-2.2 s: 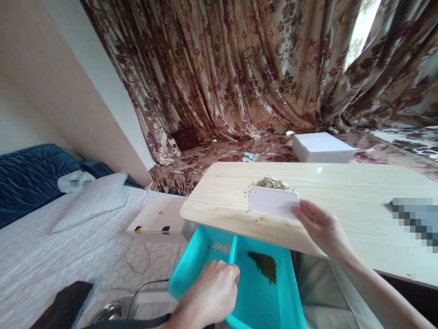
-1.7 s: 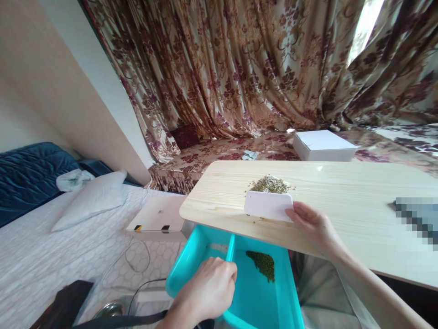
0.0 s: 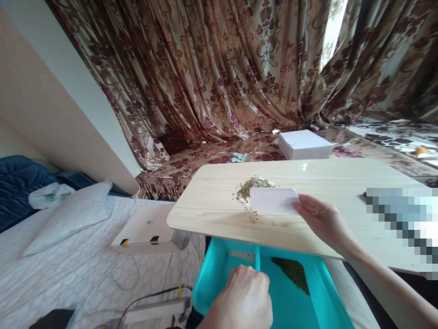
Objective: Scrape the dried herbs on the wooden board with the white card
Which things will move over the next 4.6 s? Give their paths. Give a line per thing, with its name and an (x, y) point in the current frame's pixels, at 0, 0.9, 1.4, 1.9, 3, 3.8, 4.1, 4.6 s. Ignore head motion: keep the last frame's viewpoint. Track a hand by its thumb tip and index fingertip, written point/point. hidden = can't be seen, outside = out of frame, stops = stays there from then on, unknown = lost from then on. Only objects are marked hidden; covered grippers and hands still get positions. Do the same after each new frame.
white card: (274, 200) (279, 203) (286, 208) (285, 214) (275, 220) (274, 195) (276, 196) (278, 201)
turquoise divided plastic tray: (266, 289) (240, 287) (239, 287) (238, 287) (237, 287) (247, 282) (247, 277) (242, 279)
left hand: (260, 290)/(261, 300) (234, 282)/(239, 297) (234, 283)/(239, 297) (234, 282)/(239, 297) (233, 282)/(238, 297) (244, 282)/(250, 296) (242, 283)/(249, 295) (239, 281)/(246, 295)
right hand: (292, 203)/(289, 202) (295, 207)/(294, 205) (305, 214)/(303, 210) (305, 219)/(302, 215) (295, 222)/(292, 220) (290, 197)/(288, 197) (293, 199)/(288, 198) (296, 203)/(291, 201)

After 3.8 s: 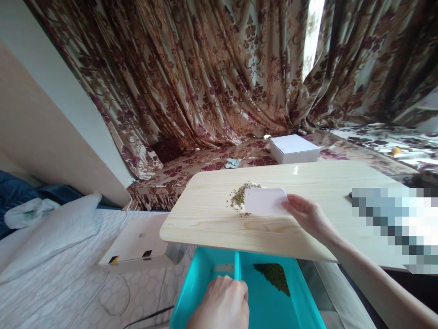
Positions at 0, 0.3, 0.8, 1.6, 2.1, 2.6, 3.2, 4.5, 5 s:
white card: (266, 201) (267, 202) (269, 206) (270, 208) (269, 210) (271, 210) (268, 213) (261, 209) (263, 227)
turquoise divided plastic tray: (243, 294) (242, 289) (237, 291) (237, 297) (237, 299) (237, 299) (237, 299) (229, 295) (229, 294)
left hand: (239, 294)/(246, 309) (237, 296)/(246, 308) (234, 294)/(242, 309) (231, 293)/(239, 309) (232, 296)/(239, 312) (232, 294)/(239, 310) (232, 295)/(239, 311) (223, 293)/(231, 309) (222, 292)/(231, 308)
right hand: (280, 202)/(279, 203) (282, 204)/(279, 204) (286, 208)/(282, 206) (286, 210)/(281, 207) (286, 213)/(282, 210) (288, 212)/(285, 209) (285, 215)/(283, 212) (276, 212)/(274, 212) (280, 226)/(274, 225)

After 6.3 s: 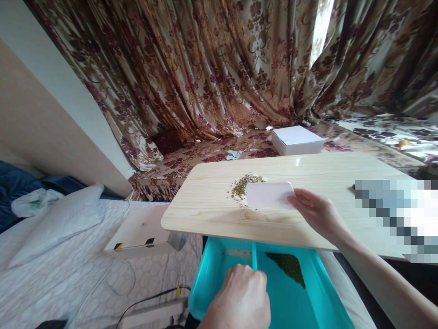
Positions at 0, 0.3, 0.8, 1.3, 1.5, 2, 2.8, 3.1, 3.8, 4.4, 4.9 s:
white card: (270, 196) (278, 199) (267, 194) (266, 193) (265, 193) (269, 197) (267, 200) (265, 201) (260, 201) (260, 218) (256, 213)
turquoise divided plastic tray: (262, 288) (249, 285) (244, 283) (240, 282) (239, 282) (238, 282) (238, 283) (238, 283) (236, 283) (230, 281) (231, 282)
left hand: (257, 286)/(259, 298) (245, 283)/(250, 296) (239, 281)/(243, 294) (235, 279)/(241, 294) (234, 278)/(240, 293) (234, 279)/(240, 293) (233, 279)/(239, 292) (233, 280)/(239, 293) (231, 279)/(237, 292) (227, 276)/(234, 289) (227, 276)/(233, 289)
right hand: (286, 197)/(284, 196) (294, 200)/(294, 198) (281, 195)/(280, 194) (280, 194)/(281, 194) (279, 193)/(280, 194) (283, 197)/(283, 195) (282, 200)/(281, 199) (281, 201)/(280, 200) (274, 201)/(272, 200) (278, 214)/(274, 216) (272, 212)/(268, 213)

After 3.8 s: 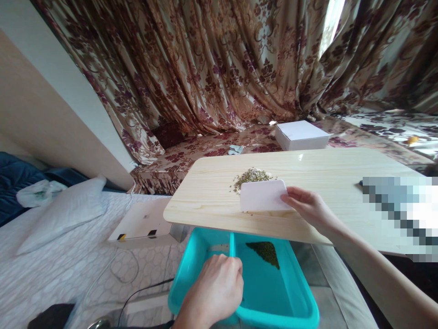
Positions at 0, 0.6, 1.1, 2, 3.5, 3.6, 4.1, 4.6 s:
white card: (264, 196) (264, 212) (260, 207) (280, 191) (286, 199) (286, 198) (279, 191) (268, 197)
turquoise divided plastic tray: (239, 274) (233, 273) (233, 273) (283, 279) (276, 276) (275, 275) (276, 276) (278, 274)
left hand: (234, 270)/(240, 283) (230, 268)/(236, 280) (230, 268)/(236, 280) (285, 282)/(280, 285) (305, 324)/(282, 302) outside/(280, 296) (293, 321)/(277, 296) (292, 308)/(278, 289)
right hand: (279, 195)/(277, 194) (283, 209)/(278, 210) (277, 206)/(272, 207) (297, 193)/(296, 193) (305, 205)/(305, 200) (304, 205)/(303, 201) (296, 198)/(293, 195) (285, 203)/(284, 200)

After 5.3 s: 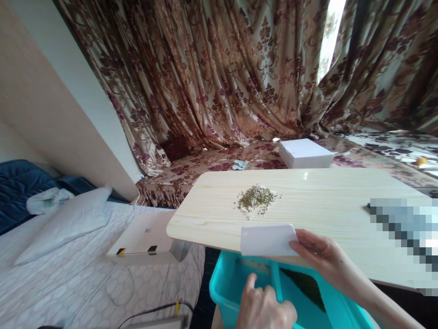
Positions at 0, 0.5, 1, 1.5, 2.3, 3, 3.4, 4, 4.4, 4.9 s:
white card: (268, 240) (289, 201) (289, 203) (289, 204) (287, 206) (290, 206) (288, 208) stops
turquoise divided plastic tray: (283, 295) (269, 296) (249, 290) (244, 289) stops
left hand: outside/(285, 319) (266, 328)/(262, 328) (253, 327)/(249, 313) (246, 321)/(244, 314) (246, 322)/(244, 313) (246, 321)/(244, 312) (247, 321)/(245, 315) stops
right hand: (290, 243)/(284, 237) (306, 206)/(303, 203) (307, 208)/(303, 204) (308, 208)/(304, 204) (306, 210)/(302, 205) (309, 209)/(306, 206) (308, 211)/(304, 208) stops

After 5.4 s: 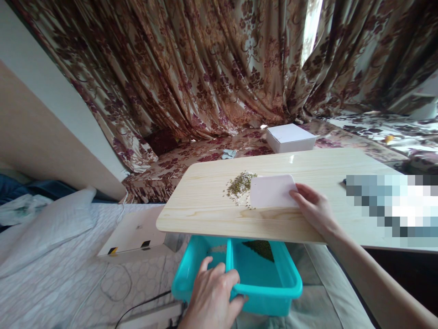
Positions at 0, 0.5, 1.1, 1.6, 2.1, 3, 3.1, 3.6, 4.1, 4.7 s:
white card: (273, 192) (275, 191) (275, 192) (269, 191) (267, 193) (274, 198) (271, 201) (263, 199) (268, 214) (270, 189)
turquoise divided plastic tray: (235, 270) (235, 270) (236, 270) (235, 270) (236, 270) (233, 266) (233, 266) (232, 268) (232, 268) (247, 270)
left hand: (238, 292)/(237, 290) (237, 293)/(237, 291) (237, 292)/(237, 291) (238, 294)/(237, 292) (238, 294)/(237, 291) (233, 289)/(234, 283) (234, 292)/(234, 283) (236, 295)/(233, 286) (237, 297)/(234, 289) (243, 289)/(248, 289)
right hand: (291, 191)/(287, 188) (292, 190)/(289, 187) (292, 190)/(288, 187) (285, 191)/(284, 189) (283, 192)/(281, 191) (292, 200)/(293, 197) (289, 202)/(289, 200) (278, 199)/(277, 198) (288, 215)/(286, 212) (283, 190)/(283, 188)

